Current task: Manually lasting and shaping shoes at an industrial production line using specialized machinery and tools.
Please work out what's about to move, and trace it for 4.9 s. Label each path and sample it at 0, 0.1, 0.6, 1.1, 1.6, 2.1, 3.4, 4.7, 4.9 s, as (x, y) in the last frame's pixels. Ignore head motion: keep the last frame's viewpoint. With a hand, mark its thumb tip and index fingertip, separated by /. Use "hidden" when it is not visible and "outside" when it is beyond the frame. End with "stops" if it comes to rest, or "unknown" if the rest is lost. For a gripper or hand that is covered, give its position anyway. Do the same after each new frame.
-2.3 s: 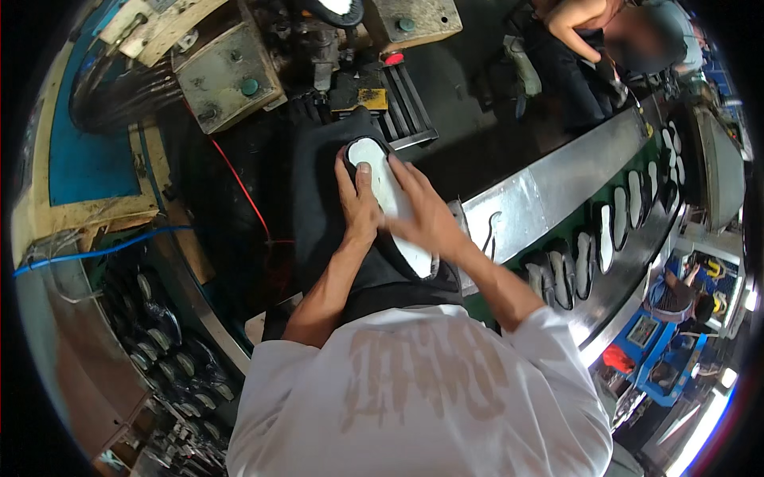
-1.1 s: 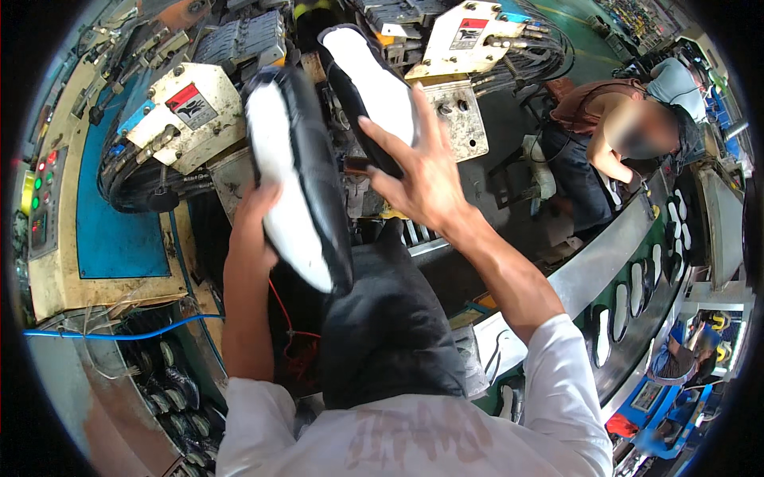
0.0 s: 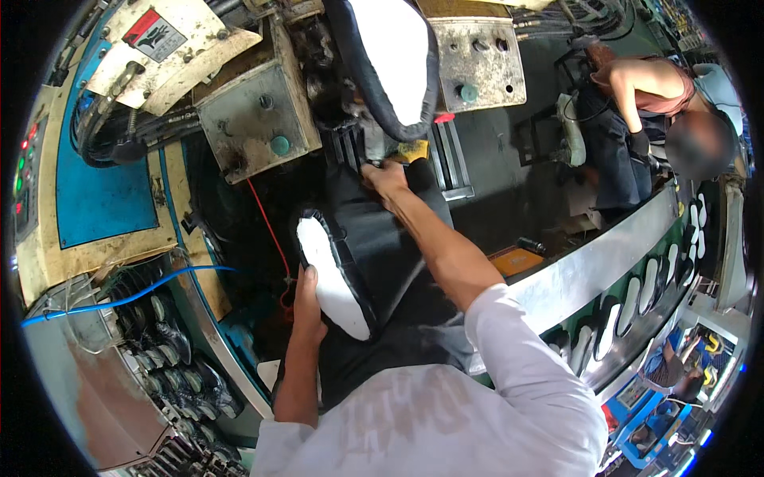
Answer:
black leather shoe with white insole: (387, 54) (387, 54) (387, 54) (365, 34) (346, 3) hidden hidden hidden hidden
black leather shoe with white insole: (335, 274) (322, 285) (314, 282) (319, 267) (343, 264) (345, 244) (364, 265) (379, 246) (387, 241)
metal lasting pliers: (502, 328) (502, 328) (502, 328) (502, 328) (502, 328) (502, 328) hidden (395, 289) (396, 284)
left hand: (307, 267)/(311, 257) (296, 275)/(305, 267) (288, 274)/(298, 267) (290, 270)/(300, 259) (313, 271)/(322, 252) (317, 254)/(313, 223) (369, 294)/(349, 269) (389, 253)/(367, 216) (394, 251)/(370, 211)
right hand: (359, 168)/(367, 166) (370, 158)/(380, 144) (360, 138)/(367, 115) (373, 118)/(376, 51) (337, 89)/(319, 27) (280, 64)/(281, 34) (480, 279)/(493, 261) (412, 263)/(423, 259) (412, 259)/(421, 251)

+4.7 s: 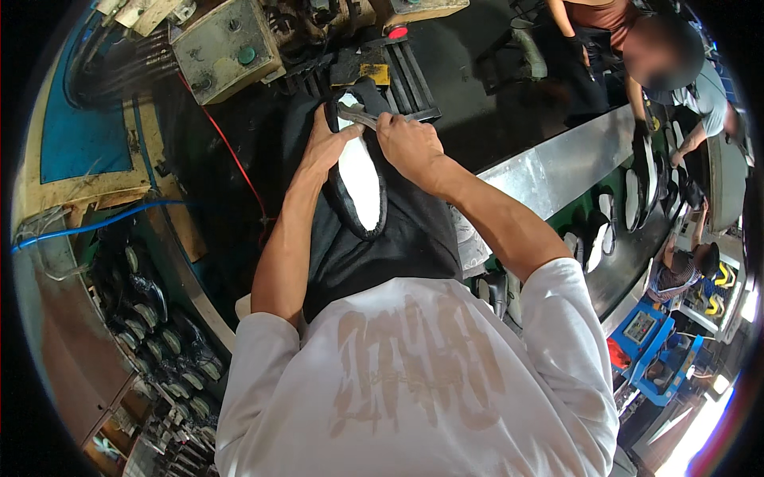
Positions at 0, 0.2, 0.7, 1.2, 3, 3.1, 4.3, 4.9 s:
black leather shoe with white insole: (357, 167) (361, 164) (367, 172) (369, 166) (360, 183) (360, 185) (535, 185) (554, 180)
metal lasting pliers: (363, 118) (366, 109) (342, 104) (349, 109) (492, 224) stops
left hand: (360, 127)/(338, 102) (365, 124)/(340, 100) (357, 130)/(317, 113) (356, 126)/(313, 117) (313, 121)/(325, 103) (315, 122)/(327, 103) outside (338, 23)/outside
right hand: (384, 131)/(395, 129) (383, 126)/(392, 121) (368, 138)/(365, 121) (371, 127)/(378, 114) (367, 218)/(381, 168) (368, 219)/(381, 170) (524, 196)/(549, 187) outside

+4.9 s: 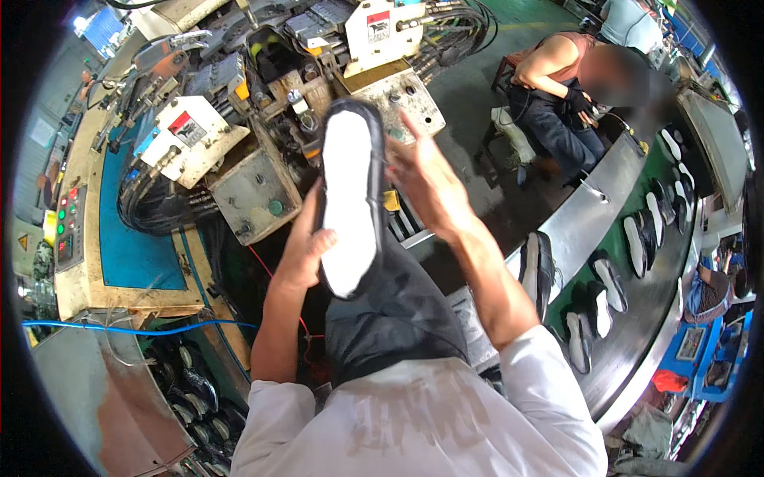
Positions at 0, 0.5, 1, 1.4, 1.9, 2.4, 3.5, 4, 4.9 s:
black leather shoe with white insole: (352, 197) (308, 280) (220, 392) outside hidden hidden hidden hidden hidden
black leather shoe with white insole: hidden hidden hidden hidden hidden hidden hidden (492, 395) (545, 381)
thin metal rod tool: hidden hidden hidden hidden (364, 259) outside hidden hidden hidden
left hand: (333, 230)/(329, 178) (313, 278)/(261, 234) (262, 401)/(209, 396) outside (273, 448)/(269, 446) unknown
right hand: (418, 153)/(407, 124) (329, 312)/(318, 226) (335, 276)/(320, 255) (363, 242)/(361, 237) (352, 234)/(349, 236) outside outside (590, 261)/(585, 260) (509, 393)/(534, 389)

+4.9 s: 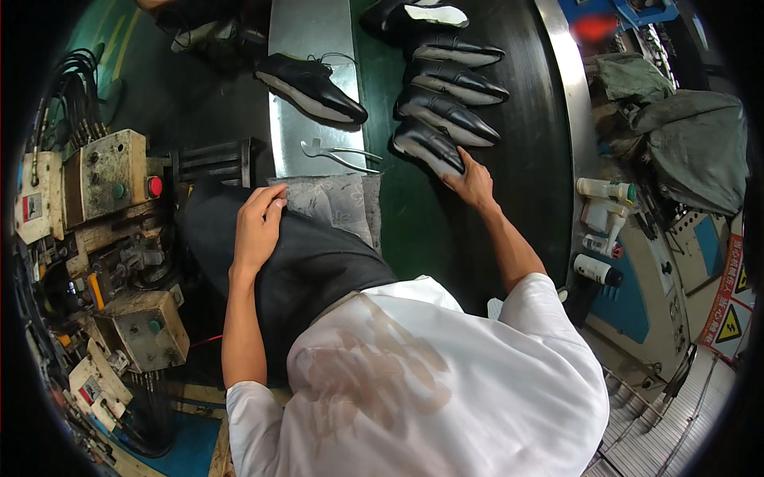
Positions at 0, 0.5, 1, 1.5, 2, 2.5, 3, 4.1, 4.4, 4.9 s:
black leather shoe with white insole: (429, 149) (245, 212) (213, 292) (217, 286) (226, 277) (201, 271) (68, 318) (71, 303) (57, 300) (47, 309)
left hand: (279, 200)/(284, 186) (211, 145)/(201, 122) (161, 265)/(156, 258) (174, 260)/(169, 242) (199, 246)/(188, 242) (183, 245)/(179, 236) (188, 239)/(183, 237) (137, 409)/(131, 413) (138, 411)/(132, 413) (138, 416)/(135, 415)
right hand: (443, 179)/(462, 148) (285, 218)/(313, 181) (178, 262)/(172, 231) (193, 237)/(189, 220) (211, 248)/(202, 221) (279, 272)/(239, 274) (115, 304)/(88, 312) (107, 308)/(79, 314) (82, 311)/(61, 312) (68, 322)/(52, 318)

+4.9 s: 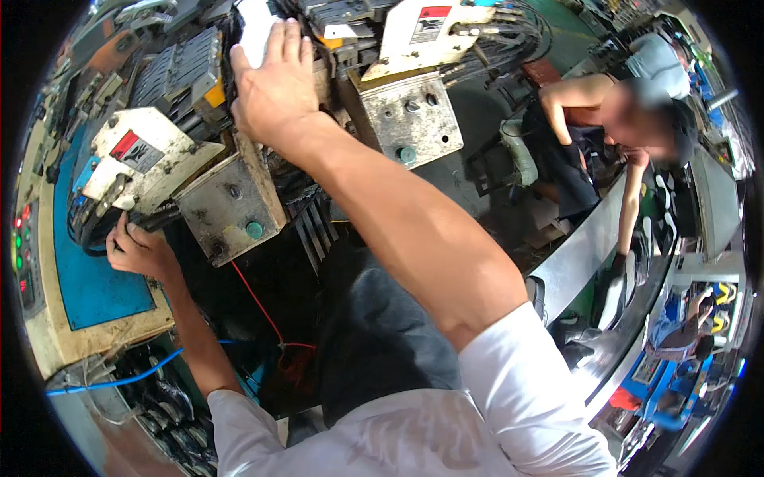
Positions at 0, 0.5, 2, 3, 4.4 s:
black leather shoe with white insole: (259, 36) (276, 53) stops
black leather shoe with white insole: hidden hidden (459, 348) (412, 355) (414, 332)
left hand: (128, 225)/(125, 214) (135, 208)/(129, 201) (477, 305)/(480, 281) (390, 354)/(395, 331) (394, 290)/(376, 270)
right hand: (241, 89)/(240, 44) (386, 270)/(386, 243) (445, 363)/(467, 331) (411, 376)/(441, 325) (424, 383)/(411, 361)

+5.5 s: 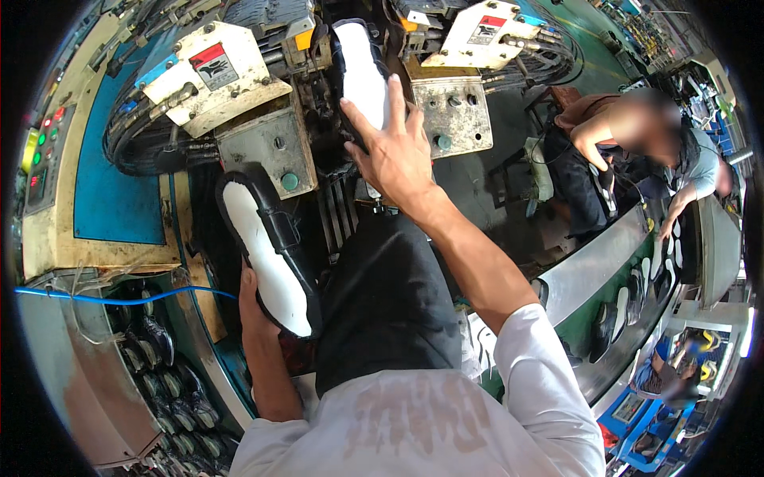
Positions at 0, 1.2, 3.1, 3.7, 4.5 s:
black leather shoe with white insole: (270, 253) (318, 221) hidden hidden hidden
black leather shoe with white insole: hidden hidden hidden (485, 408) (451, 319)
left hand: (247, 268)/(260, 245) (330, 256)/(282, 214) (295, 311)/(289, 291) (442, 330)/(453, 320) (453, 274)/(457, 248)
right hand: (362, 145)/(345, 103) (345, 56)/(344, 28) (507, 289)/(508, 278) (469, 425)/(495, 423) (432, 339)/(464, 304)

